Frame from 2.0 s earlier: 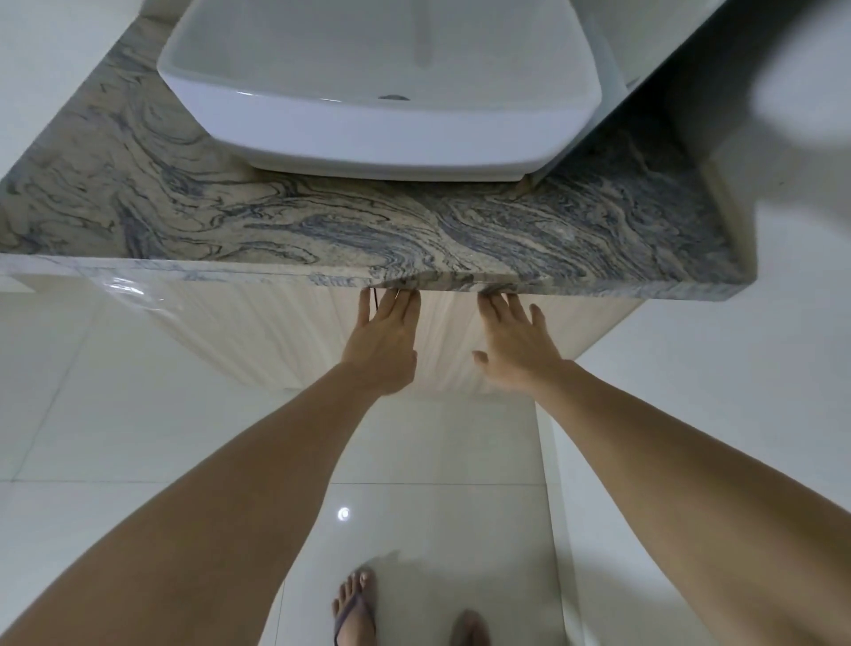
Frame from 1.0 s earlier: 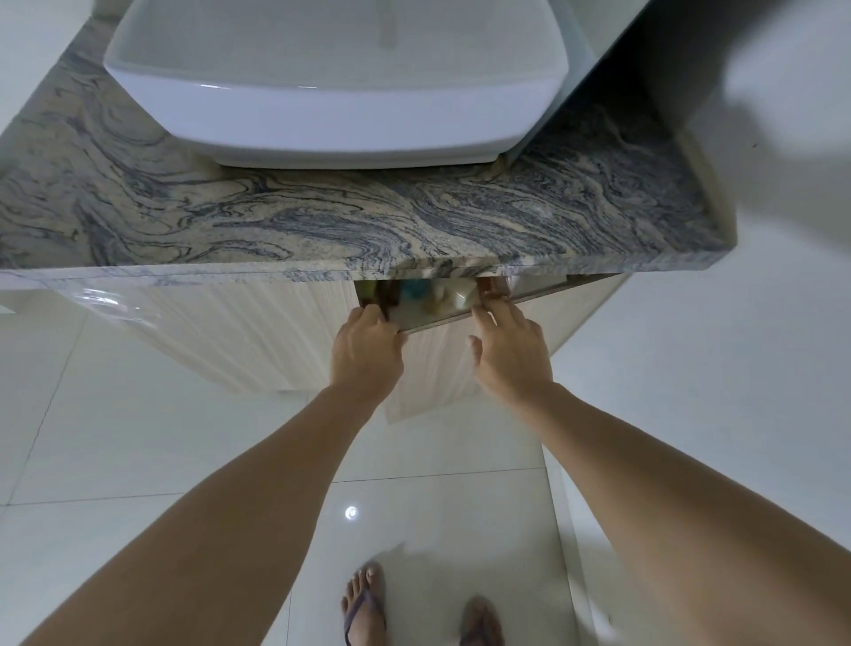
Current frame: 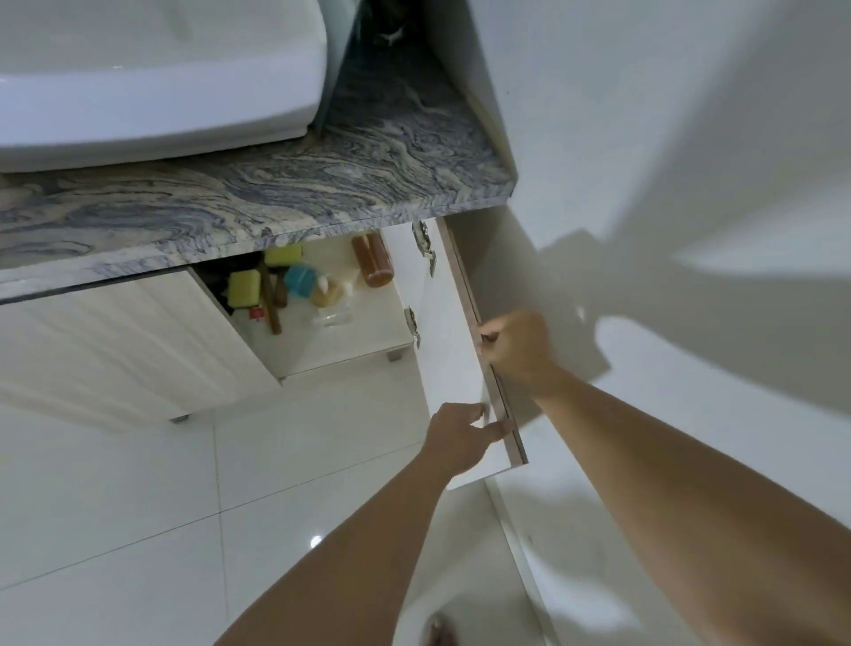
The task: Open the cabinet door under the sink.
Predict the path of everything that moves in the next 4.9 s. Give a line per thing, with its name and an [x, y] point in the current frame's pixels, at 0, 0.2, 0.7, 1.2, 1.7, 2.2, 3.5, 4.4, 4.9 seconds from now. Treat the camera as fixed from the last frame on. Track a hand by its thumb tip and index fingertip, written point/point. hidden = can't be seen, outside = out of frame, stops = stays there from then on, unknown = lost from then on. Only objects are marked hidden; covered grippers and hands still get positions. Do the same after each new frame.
light wood cabinet door: [463, 366] [477, 354] [494, 353] [403, 343] stops
light wood cabinet door: [120, 353] [120, 353] [120, 353] [120, 353] [120, 353] [133, 368] [23, 488] outside [188, 431]
left hand: [512, 419]/[485, 410] [546, 408]/[514, 397] [507, 409]/[476, 395] [330, 360]/[305, 352] [93, 313]/[74, 336] [48, 309]/[49, 332] outside outside outside
right hand: [486, 352]/[490, 357] [511, 345]/[507, 340] [535, 334]/[532, 342] [404, 318]/[396, 310] [192, 300]/[201, 278] [172, 307]/[196, 317] outside outside [13, 404]/[6, 384]

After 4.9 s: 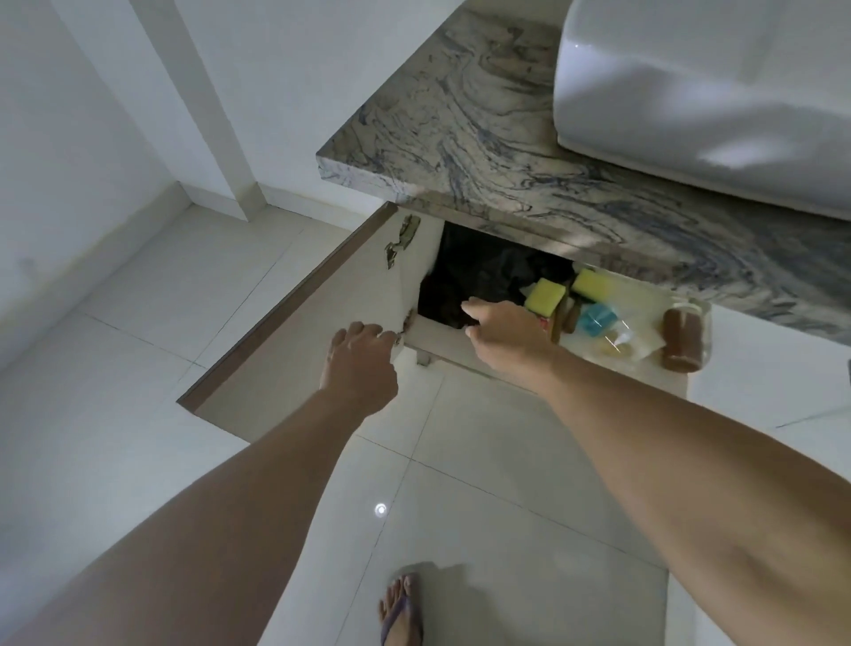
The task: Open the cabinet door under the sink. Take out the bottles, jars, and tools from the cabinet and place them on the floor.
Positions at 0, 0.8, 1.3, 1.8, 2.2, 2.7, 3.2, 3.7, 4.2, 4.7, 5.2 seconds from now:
small clear pump bottle: [608, 371] [608, 371] [608, 371] [608, 371] [605, 368] [604, 366] [602, 368] [619, 372] [630, 376] [635, 397] [636, 470]
yellow soap pump bottle: [616, 342] [616, 342] [616, 342] [616, 342] [616, 342] [616, 342] [616, 342] [616, 342] [623, 348] [596, 368] [598, 451]
left hand: [381, 362]/[386, 340] [560, 380]/[556, 353] [557, 385]/[551, 363] [576, 381]/[573, 357] [560, 371]/[553, 349] [549, 367]/[555, 344] [549, 361]/[540, 343] [610, 352]/[601, 332] [632, 354]/[612, 325] [614, 378]/[593, 350] [614, 464]/[598, 434]
right hand: [472, 321]/[465, 300] [662, 391]/[658, 377] [630, 386]/[632, 377] [631, 379]/[640, 367] [611, 381]/[620, 369] [605, 385]/[616, 359] [603, 386]/[614, 360] [625, 389]/[631, 365] [633, 392]/[640, 369] [627, 415]/[647, 403] [627, 489]/[646, 481]

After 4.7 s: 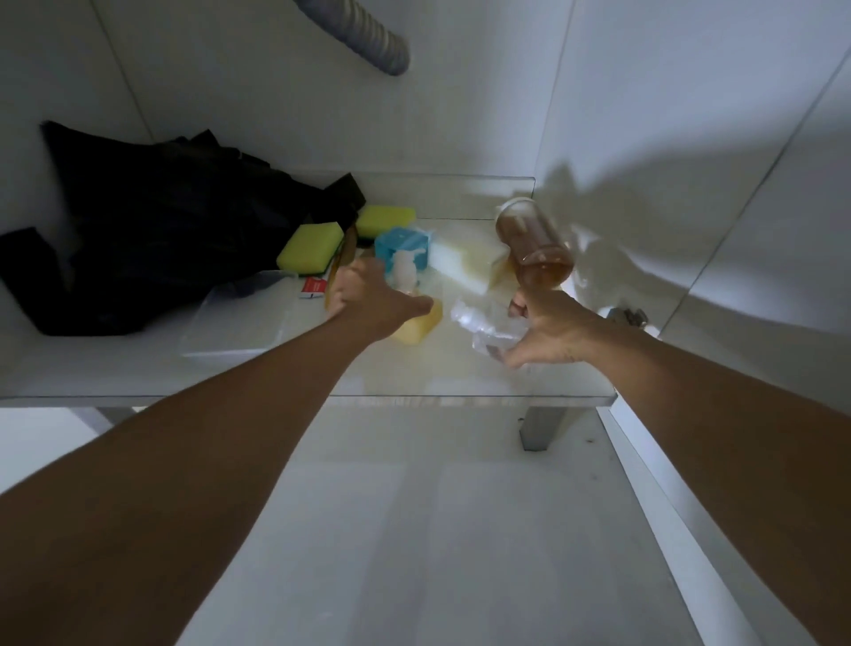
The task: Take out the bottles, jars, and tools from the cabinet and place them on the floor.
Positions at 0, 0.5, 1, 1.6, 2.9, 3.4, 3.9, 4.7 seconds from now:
small clear pump bottle: [492, 332] [554, 477] [605, 564] [595, 544] [567, 498] stops
yellow soap pump bottle: [414, 313] [473, 469] [523, 552] [530, 548] [519, 502] stops
blue square pump bottle: [400, 249] [400, 249] [400, 249] [400, 249] [400, 249] [400, 249] [407, 256] [402, 303]
white square pump bottle: [465, 260] [465, 260] [465, 260] [465, 260] [465, 260] [465, 260] [461, 262] [477, 302]
left hand: [431, 297]/[381, 269] [496, 471]/[447, 422] [543, 575]/[506, 536] [547, 601]/[511, 531] [489, 484]/[475, 458] [420, 295]/[390, 257] [421, 253]/[384, 221] [415, 308]/[376, 255]
right hand: [485, 360]/[509, 326] [551, 521]/[577, 482] [588, 602]/[614, 568] [584, 562]/[593, 519] [575, 444]/[574, 451] [511, 287]/[509, 243] [458, 261]/[486, 235] [466, 315]/[499, 257]

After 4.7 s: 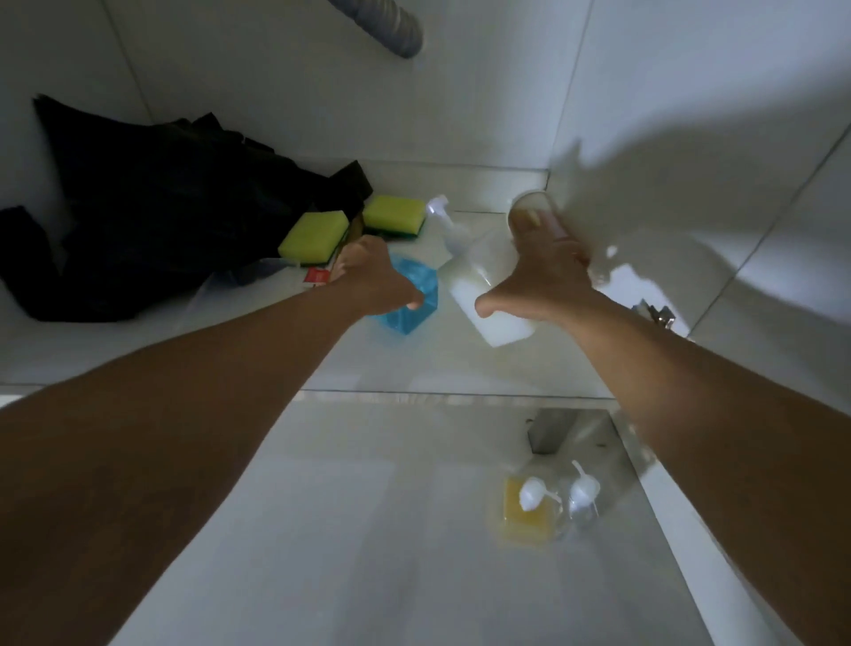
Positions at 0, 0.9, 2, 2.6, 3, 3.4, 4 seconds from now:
blue square pump bottle: [408, 296] [362, 532] [393, 509] [413, 503] stops
white square pump bottle: [489, 296] [450, 539] [453, 512] [464, 497] [468, 492] stops
left hand: [422, 301]/[383, 245] [357, 566]/[356, 479] [383, 547]/[376, 481] [404, 536]/[398, 480] [376, 489]/[375, 476] [423, 370]/[391, 358] [341, 291]/[323, 268]
right hand: [478, 309]/[514, 249] [456, 566]/[475, 505] [465, 550]/[460, 473] [484, 522]/[482, 465] [534, 486]/[514, 463] [536, 360]/[530, 361] [458, 288]/[453, 284]

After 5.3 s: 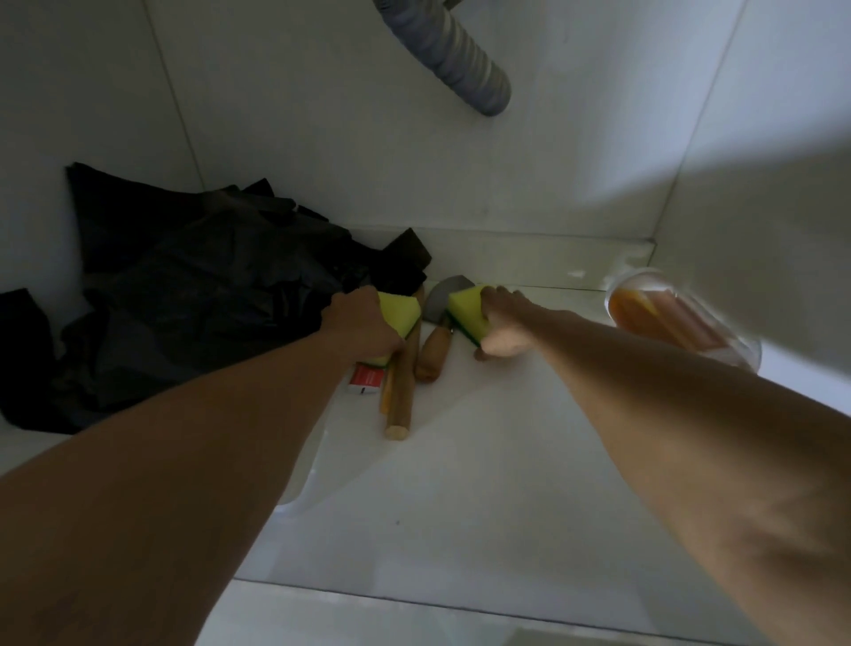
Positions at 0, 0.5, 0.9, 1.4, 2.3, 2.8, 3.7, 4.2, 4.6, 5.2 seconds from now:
yellow and green sponge: [391, 320] [428, 309] [449, 542] outside outside outside stops
yellow and green sponge: [469, 313] [524, 327] [667, 565] outside outside outside stops
large amber dispenser jar with white lid: [678, 324] [678, 324] [678, 324] [678, 324] [678, 324] [678, 324] [659, 348] [642, 391] [667, 389] outside
left hand: [406, 346]/[372, 303] [436, 347]/[399, 271] outside/[447, 474] outside outside [579, 616]/[542, 587] [563, 358]/[555, 360] [673, 334]/[630, 349] [798, 346]/[665, 329] unknown
right hand: [474, 352]/[487, 293] [518, 340]/[544, 295] [659, 625]/[597, 513] outside outside [802, 542]/[764, 495] [643, 371]/[690, 340] [652, 425]/[690, 411] [680, 479]/[746, 424] outside

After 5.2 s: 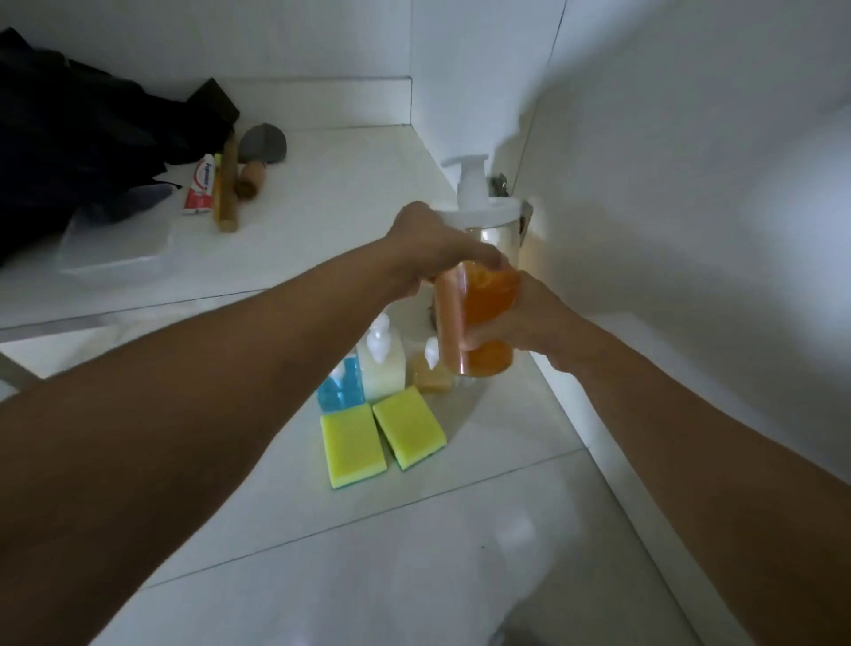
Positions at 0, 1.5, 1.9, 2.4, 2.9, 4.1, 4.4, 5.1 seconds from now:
large amber dispenser jar with white lid: [477, 290] [505, 374] stops
flat scraper with long wooden handle: [227, 180] [227, 180] [227, 180] [227, 180] [227, 180] [254, 146] [282, 142] [209, 258]
rounded trowel with short wooden handle: [259, 156] [259, 156] [259, 156] [259, 156] [259, 156] [328, 150] [349, 139] [302, 232]
left hand: [513, 265]/[463, 234] [456, 404]/[447, 370] [331, 341]/[333, 311] [216, 254]/[201, 234] [179, 160]/[158, 152] [254, 162]/[239, 172] [268, 188]/[265, 198] [153, 356]/[170, 392]
right hand: [463, 349]/[462, 295] [512, 450]/[520, 448] [422, 343]/[426, 347] [309, 245]/[326, 239] [274, 183]/[266, 173] [323, 151]/[332, 161] [337, 149]/[325, 158] [298, 284]/[315, 277]

